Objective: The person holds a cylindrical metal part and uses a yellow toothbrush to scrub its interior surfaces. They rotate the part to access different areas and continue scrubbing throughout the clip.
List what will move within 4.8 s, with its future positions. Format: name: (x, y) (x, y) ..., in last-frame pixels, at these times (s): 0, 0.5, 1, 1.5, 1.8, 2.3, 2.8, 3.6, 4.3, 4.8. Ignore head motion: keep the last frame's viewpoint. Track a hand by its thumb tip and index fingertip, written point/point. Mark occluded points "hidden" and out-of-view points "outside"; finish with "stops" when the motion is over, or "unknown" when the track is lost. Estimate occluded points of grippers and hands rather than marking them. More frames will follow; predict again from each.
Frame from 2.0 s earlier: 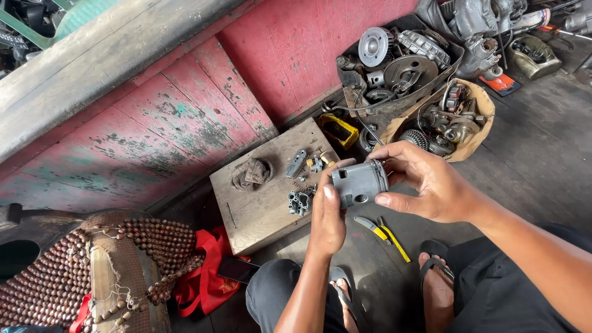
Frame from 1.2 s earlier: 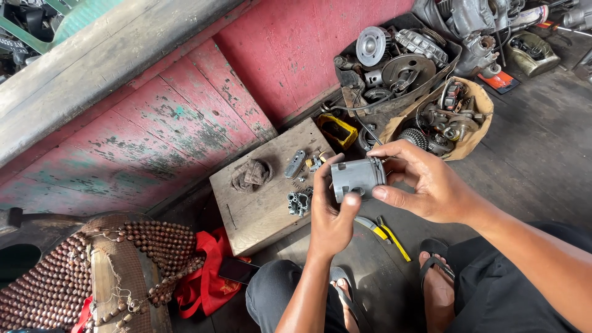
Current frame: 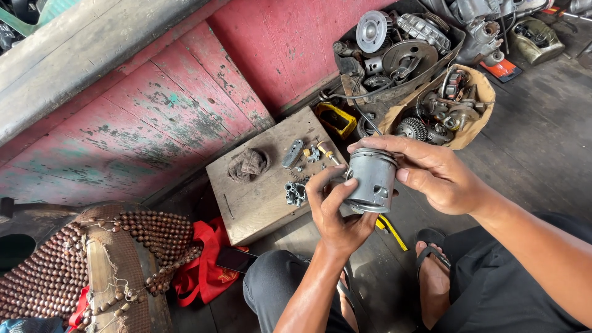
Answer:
cylindrical metal piston: (371, 179) (368, 187) (345, 179) (339, 189) (343, 186) (334, 177) (324, 173) (350, 168) (358, 167) (362, 175)
yellow toothbrush-style brush: (393, 231) (393, 231) (393, 231) (390, 218) (386, 222) (370, 146) (384, 106) (490, 130) hidden hidden
left hand: (386, 191)/(351, 183) (392, 199)/(347, 162) (366, 201)/(331, 154) (360, 207)/(324, 166) (364, 205)/(328, 162) (353, 193)/(321, 157) (298, 172)/(345, 158) (377, 177)/(339, 144) (378, 179)/(348, 142) (380, 191)/(355, 152)
right hand: (396, 173)/(363, 142) (389, 177)/(352, 166) (372, 176)/(373, 170) (393, 220)/(398, 214) (397, 235)/(403, 228) (392, 141)/(397, 137) (440, 65)/(443, 69) (459, 115)/(455, 101) (382, 164)/(385, 156) (393, 149)/(394, 140)

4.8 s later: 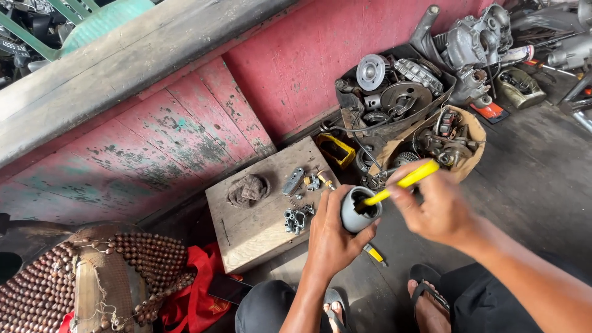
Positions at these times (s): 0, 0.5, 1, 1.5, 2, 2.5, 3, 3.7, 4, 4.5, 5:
cylindrical metal piston: (360, 208) (357, 211) (355, 208) (353, 209) (354, 215) (351, 219) (344, 220) (349, 219) stops
yellow toothbrush-style brush: (400, 185) (356, 185) hidden (304, 232) (313, 251) (298, 288) hidden (297, 296) (308, 299) (317, 278) (331, 264)
left hand: (377, 224)/(354, 187) (374, 225)/(348, 193) (374, 222)/(346, 184) (373, 223)/(347, 188) (384, 234)/(349, 200) (376, 232)/(348, 207) (369, 233)/(341, 208) (372, 234)/(348, 208) stops
right hand: (390, 186)/(390, 177) (383, 186)/(392, 174) (370, 199)/(372, 188) (385, 190)/(386, 180) (381, 202)/(383, 192) (365, 216)/(370, 210) (374, 203)/(379, 194) (367, 218)/(371, 209) (362, 224)/(368, 215) (377, 209)/(383, 200) (381, 205)/(388, 195)

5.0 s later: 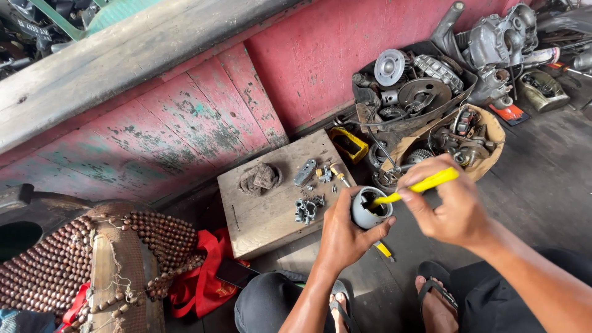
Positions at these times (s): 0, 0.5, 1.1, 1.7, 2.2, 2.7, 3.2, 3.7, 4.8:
cylindrical metal piston: (370, 207) (365, 204) (369, 205) (367, 208) (369, 212) (359, 223) (376, 214) (381, 210) (375, 206)
yellow toothbrush-style brush: (413, 189) (460, 177) (424, 203) (466, 177) (463, 178) (464, 178) (471, 179) (441, 209) (477, 206)
left hand: (394, 221)/(369, 193) (388, 219)/(363, 192) (390, 218)/(372, 190) (384, 220)/(364, 196) (383, 229)/(372, 190) (330, 211)/(380, 198) (384, 233)/(371, 191) (396, 228)/(376, 185) (391, 226)/(367, 184)
right hand: (402, 191)/(409, 182) (452, 175)/(470, 171) (415, 204)/(424, 196) (458, 177)/(481, 173) (454, 178)/(477, 173) (458, 177)/(480, 172) (464, 179)/(486, 172) (424, 212)/(430, 204) (465, 207)/(482, 198)

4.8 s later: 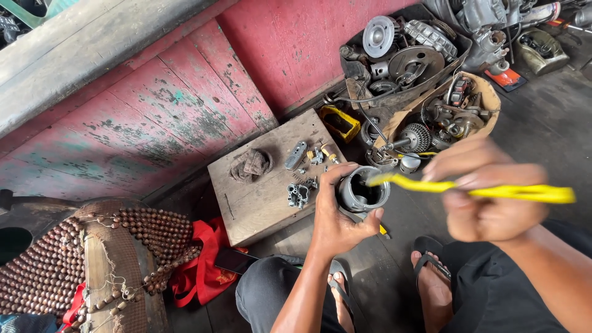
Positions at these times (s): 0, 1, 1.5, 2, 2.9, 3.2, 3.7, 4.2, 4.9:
yellow toothbrush-style brush: (467, 188) (447, 175) (405, 189) (422, 175) (424, 177) (422, 179) (414, 187) (404, 195) (416, 183)
left hand: (380, 211)/(354, 168) (377, 207)/(372, 166) (392, 206)/(361, 167) (396, 211)/(363, 170) (397, 210)/(368, 171) (395, 207)/(371, 174) (390, 205)/(369, 176) (391, 211)/(363, 178) (386, 208)/(367, 174)
right hand: (454, 190)/(472, 178) (436, 174)/(452, 166) (386, 192)/(393, 186) (407, 177)/(414, 168) (407, 182)/(412, 172) (404, 187)/(411, 173) (394, 197)/(400, 185) (390, 204)/(392, 192) (397, 191)/(400, 181)

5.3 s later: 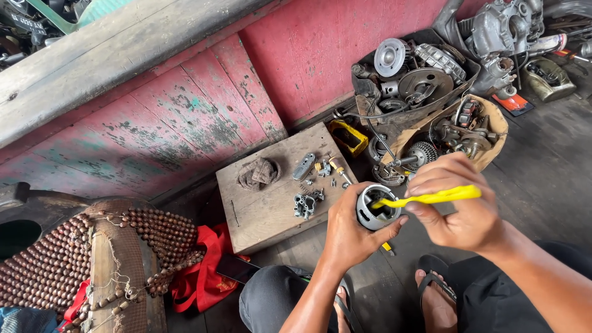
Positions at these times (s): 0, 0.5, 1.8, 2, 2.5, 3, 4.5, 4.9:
yellow toothbrush-style brush: (425, 199) (422, 202) (428, 203) (411, 213) (429, 197) (418, 200) (413, 198) (422, 193)
left hand: (403, 219)/(377, 188) (399, 218)/(375, 189) (403, 220)/(377, 190) (395, 222)/(375, 189) (404, 219)/(377, 187) (395, 218)/(375, 183) (391, 213)/(372, 182) (389, 216)/(371, 181)
right hand: (406, 203)/(413, 193) (403, 208)/(409, 197) (409, 207)/(416, 198) (391, 220)/(401, 207) (412, 199)/(421, 192) (396, 202)/(411, 196) (392, 199)/(404, 195) (404, 193)/(414, 188)

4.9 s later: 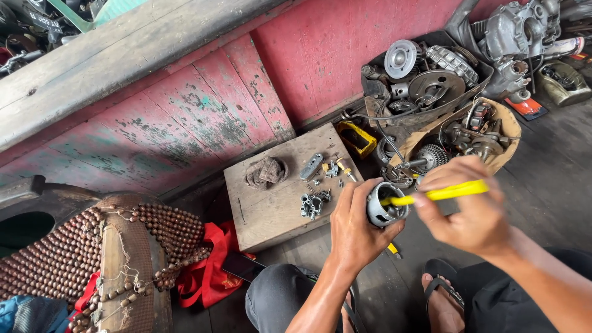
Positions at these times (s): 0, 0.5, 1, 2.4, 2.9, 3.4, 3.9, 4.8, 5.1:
left hand: (398, 218)/(380, 182) (408, 218)/(383, 183) (415, 225)/(391, 187) (409, 225)/(386, 188) (408, 222)/(385, 185) (404, 221)/(381, 184) (410, 230)/(396, 185) (417, 233)/(396, 193) (414, 230)/(396, 188)
right hand: (414, 195)/(425, 190) (415, 203)/(423, 195) (419, 205)/(427, 194) (417, 205)/(421, 198) (425, 202)/(428, 195) (416, 207)/(420, 200) (425, 207)/(426, 198) (424, 208)/(427, 198) (414, 213)/(414, 202)

